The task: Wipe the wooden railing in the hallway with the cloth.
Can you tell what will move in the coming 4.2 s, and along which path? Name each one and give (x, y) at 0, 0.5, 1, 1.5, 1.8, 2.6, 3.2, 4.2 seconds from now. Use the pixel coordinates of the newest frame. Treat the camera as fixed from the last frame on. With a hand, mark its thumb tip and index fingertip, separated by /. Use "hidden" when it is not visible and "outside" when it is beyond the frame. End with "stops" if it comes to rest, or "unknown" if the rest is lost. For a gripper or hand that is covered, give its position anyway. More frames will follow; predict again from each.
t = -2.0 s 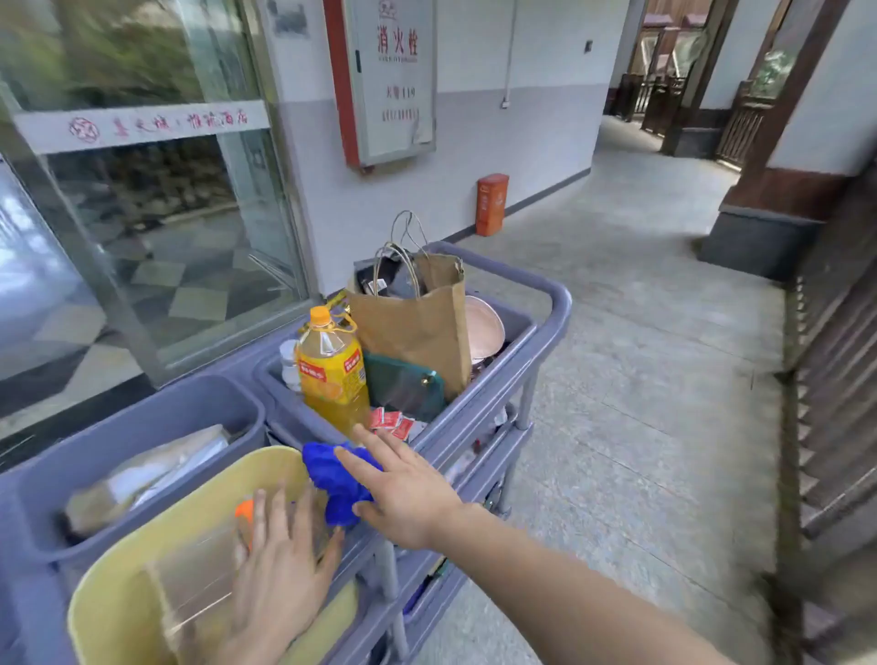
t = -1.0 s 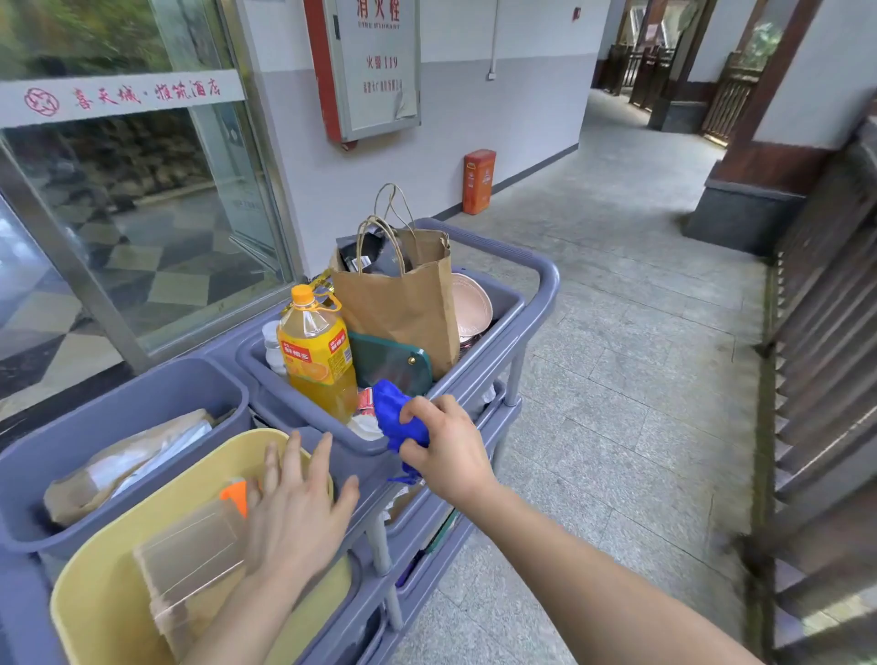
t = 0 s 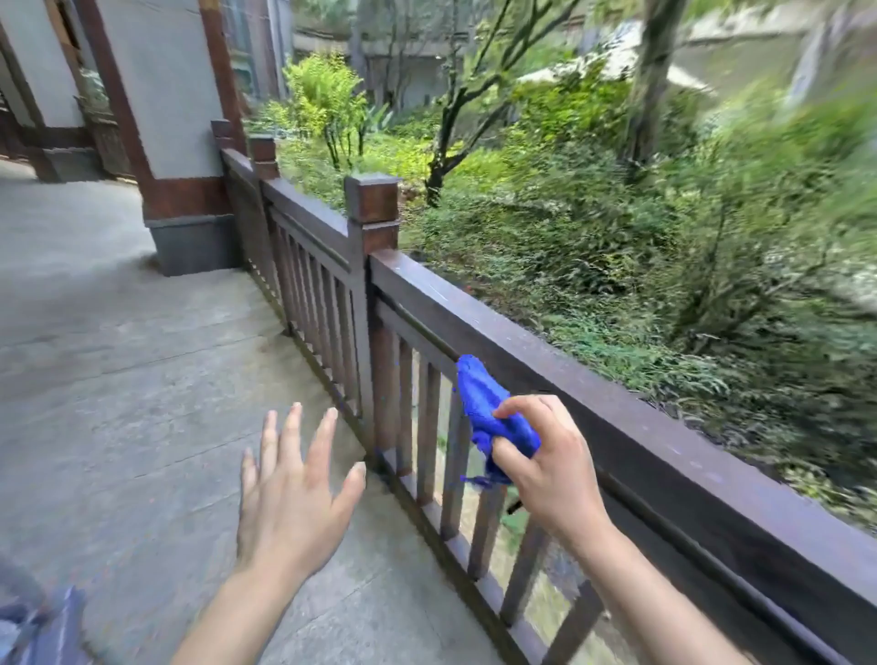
blue cloth: (493, 418) (820, 495) (799, 522) (685, 468) (683, 453) (656, 438) (631, 422) (559, 363)
left hand: (355, 464)/(330, 410) (619, 452)/(599, 406) (635, 418)/(628, 388) (624, 419)/(622, 395) (624, 419)/(621, 394) (622, 423)/(622, 396) (563, 366)/(571, 353) (525, 349)/(535, 341)
right hand: (504, 446)/(496, 422) (817, 526)/(820, 500) (755, 516)/(781, 488) (662, 455)/(680, 444) (657, 442)/(681, 435) (644, 431)/(661, 411) (625, 403)/(641, 390) (543, 363)/(564, 354)

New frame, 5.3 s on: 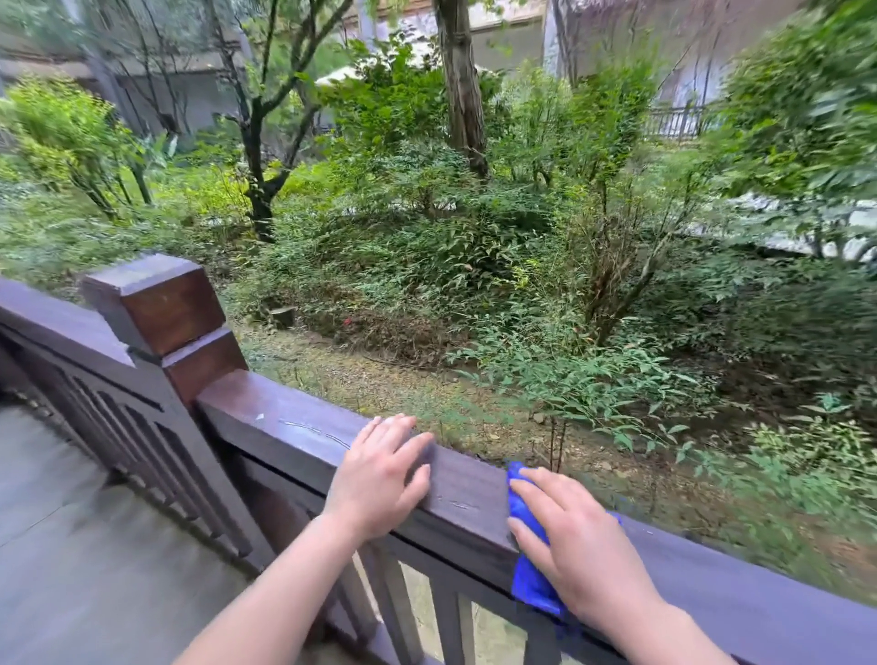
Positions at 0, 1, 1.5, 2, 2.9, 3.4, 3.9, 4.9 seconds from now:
blue cloth: (536, 539) (474, 512) (490, 520) (479, 498) (361, 453) (338, 434) (311, 436) (296, 426)
left hand: (422, 467)/(424, 443) (414, 474)/(422, 443) (413, 472)/(421, 441) (414, 474)/(421, 445) (237, 393)/(255, 383) (238, 395)/(256, 386) (239, 396)/(258, 385) (165, 285)/(170, 269)
right hand: (516, 531)/(521, 491) (462, 495)/(478, 465) (478, 498)/(493, 470) (473, 477)/(491, 457) (357, 436)/(377, 417) (337, 404)/(355, 397) (295, 426)/(318, 409) (286, 417)/(303, 395)

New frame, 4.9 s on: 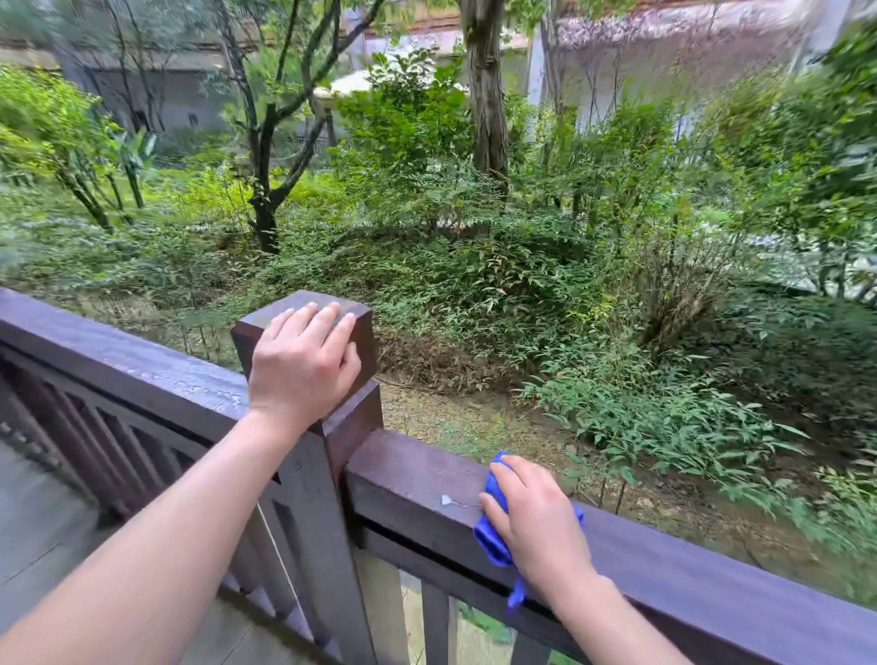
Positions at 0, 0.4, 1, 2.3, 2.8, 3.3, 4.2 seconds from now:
blue cloth: (502, 517) (471, 508) (451, 504) (471, 505) (437, 499) (292, 537) (219, 410)
left hand: (342, 336)/(342, 315) (337, 330)/(345, 316) (334, 333)/(343, 319) (330, 335)/(342, 322) (330, 337)/(343, 327) (240, 408)/(251, 371) (120, 385)/(135, 368)
right hand: (488, 505)/(500, 474) (447, 512)/(462, 482) (436, 477)/(455, 477) (465, 486)/(474, 468) (426, 492)/(435, 492) (276, 501)/(283, 486) (214, 394)/(233, 379)

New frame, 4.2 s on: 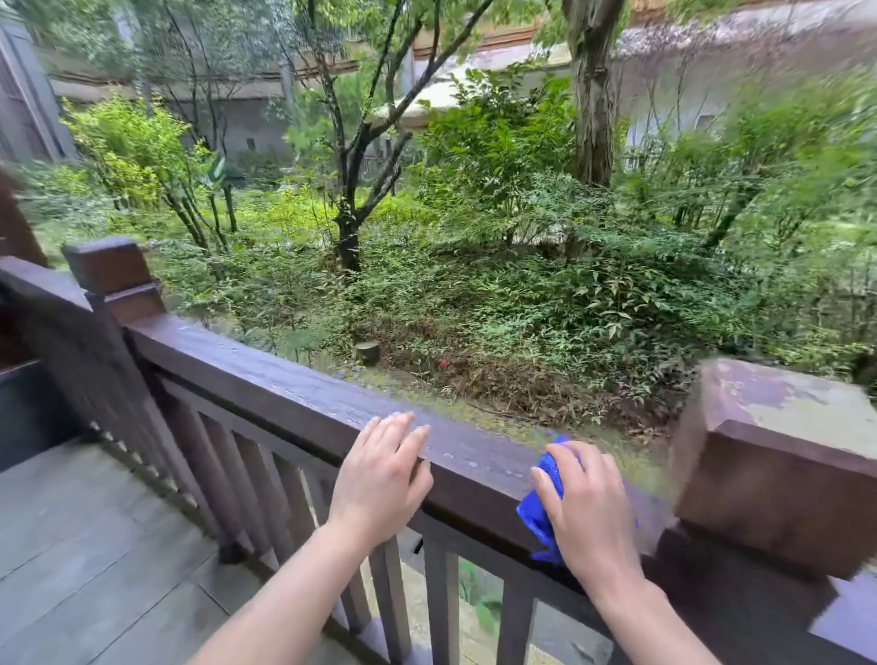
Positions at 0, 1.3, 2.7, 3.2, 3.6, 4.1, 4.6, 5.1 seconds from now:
blue cloth: (548, 503) (461, 469) (401, 429) (355, 422) (347, 416) (344, 411) (304, 395) (295, 396)
left hand: (419, 464)/(419, 438) (442, 435)/(445, 422) (331, 400)/(338, 393) (332, 397)/(338, 391) (332, 401)/(338, 394) (300, 380)/(310, 370) (263, 363)/(270, 363) (258, 367)/(266, 364)
right hand: (539, 482)/(552, 460) (450, 443)/(462, 443) (407, 396)/(417, 402) (346, 398)/(363, 404) (332, 401)/(345, 406) (341, 381)/(350, 383) (292, 379)/(308, 381) (302, 368)/(313, 369)

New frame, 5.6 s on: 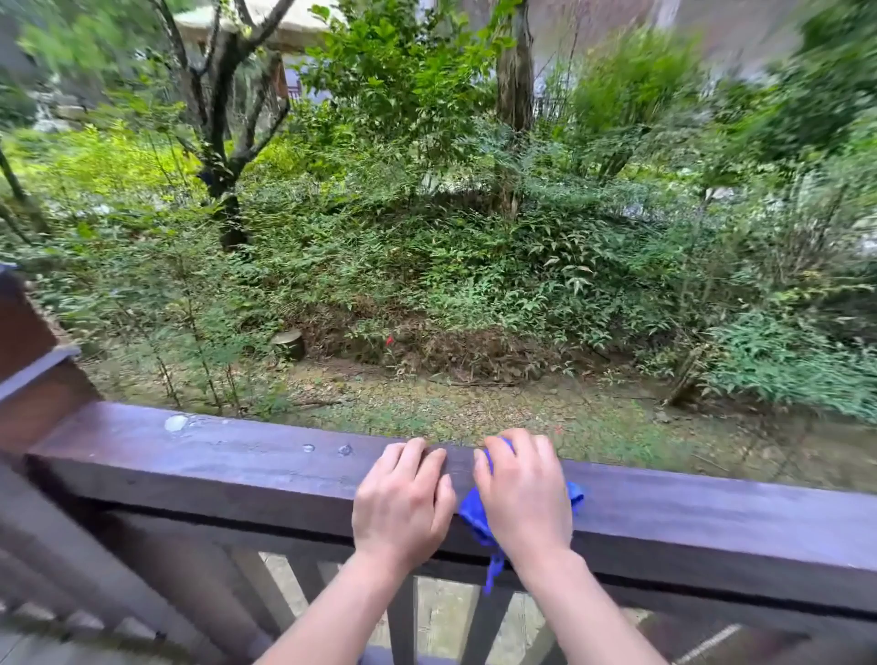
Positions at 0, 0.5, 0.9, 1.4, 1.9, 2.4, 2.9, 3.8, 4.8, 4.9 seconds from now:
blue cloth: (491, 505) (438, 486) (381, 496) (340, 486) (322, 482) (292, 471) (218, 458) (171, 449) (88, 478) (88, 452)
left hand: (441, 473)/(438, 459) (371, 471)/(377, 451) (268, 453)/(273, 442) (269, 459)/(274, 444) (268, 461)/(275, 441) (265, 456)/(273, 447) outside outside stops
right hand: (488, 453)/(495, 458) (407, 483)/(417, 470) (356, 482)/(369, 482) (320, 492)/(333, 438) (310, 462)/(324, 428) (269, 452)/(276, 416) (200, 429)/(211, 396) (160, 429)/(178, 400) (52, 482)/(63, 459) (67, 428)/(79, 406)

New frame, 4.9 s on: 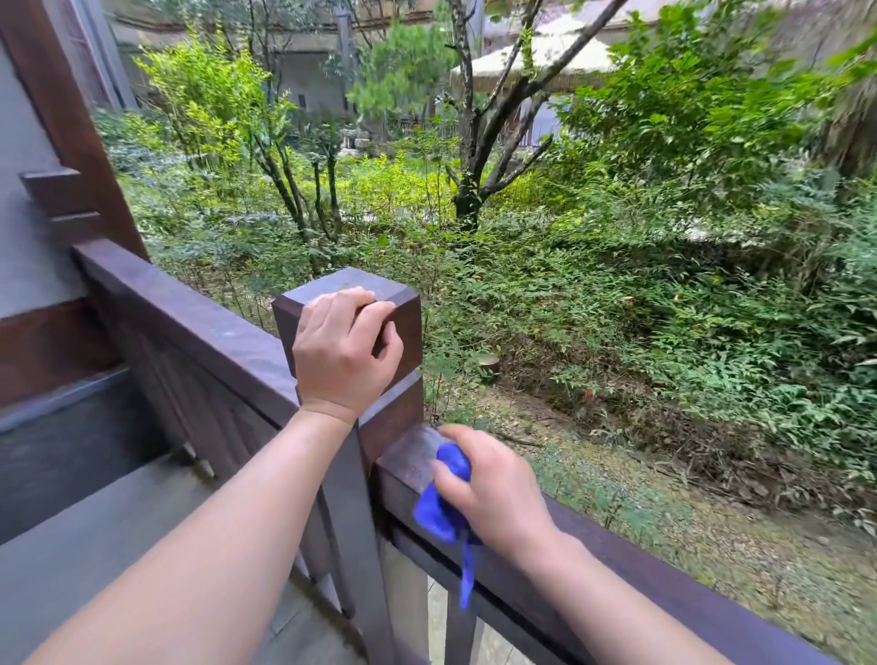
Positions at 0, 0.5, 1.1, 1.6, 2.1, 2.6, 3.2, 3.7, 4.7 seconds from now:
blue cloth: (445, 499) (420, 486) (409, 473) (456, 450) (509, 502) (576, 543) (517, 591) outside hidden
left hand: (380, 312)/(387, 304) (378, 312)/(383, 305) (379, 312)/(384, 305) (379, 312)/(385, 304) (380, 311)/(384, 303) (379, 311)/(388, 307) (373, 327)/(388, 324) (595, 590)/(611, 505) unknown
right hand: (436, 468)/(440, 442) (402, 492)/(418, 427) (395, 468)/(417, 416) (460, 446)/(471, 413) (513, 520)/(524, 476) (574, 582)/(589, 522) (521, 604)/(525, 544) outside/(736, 638) unknown

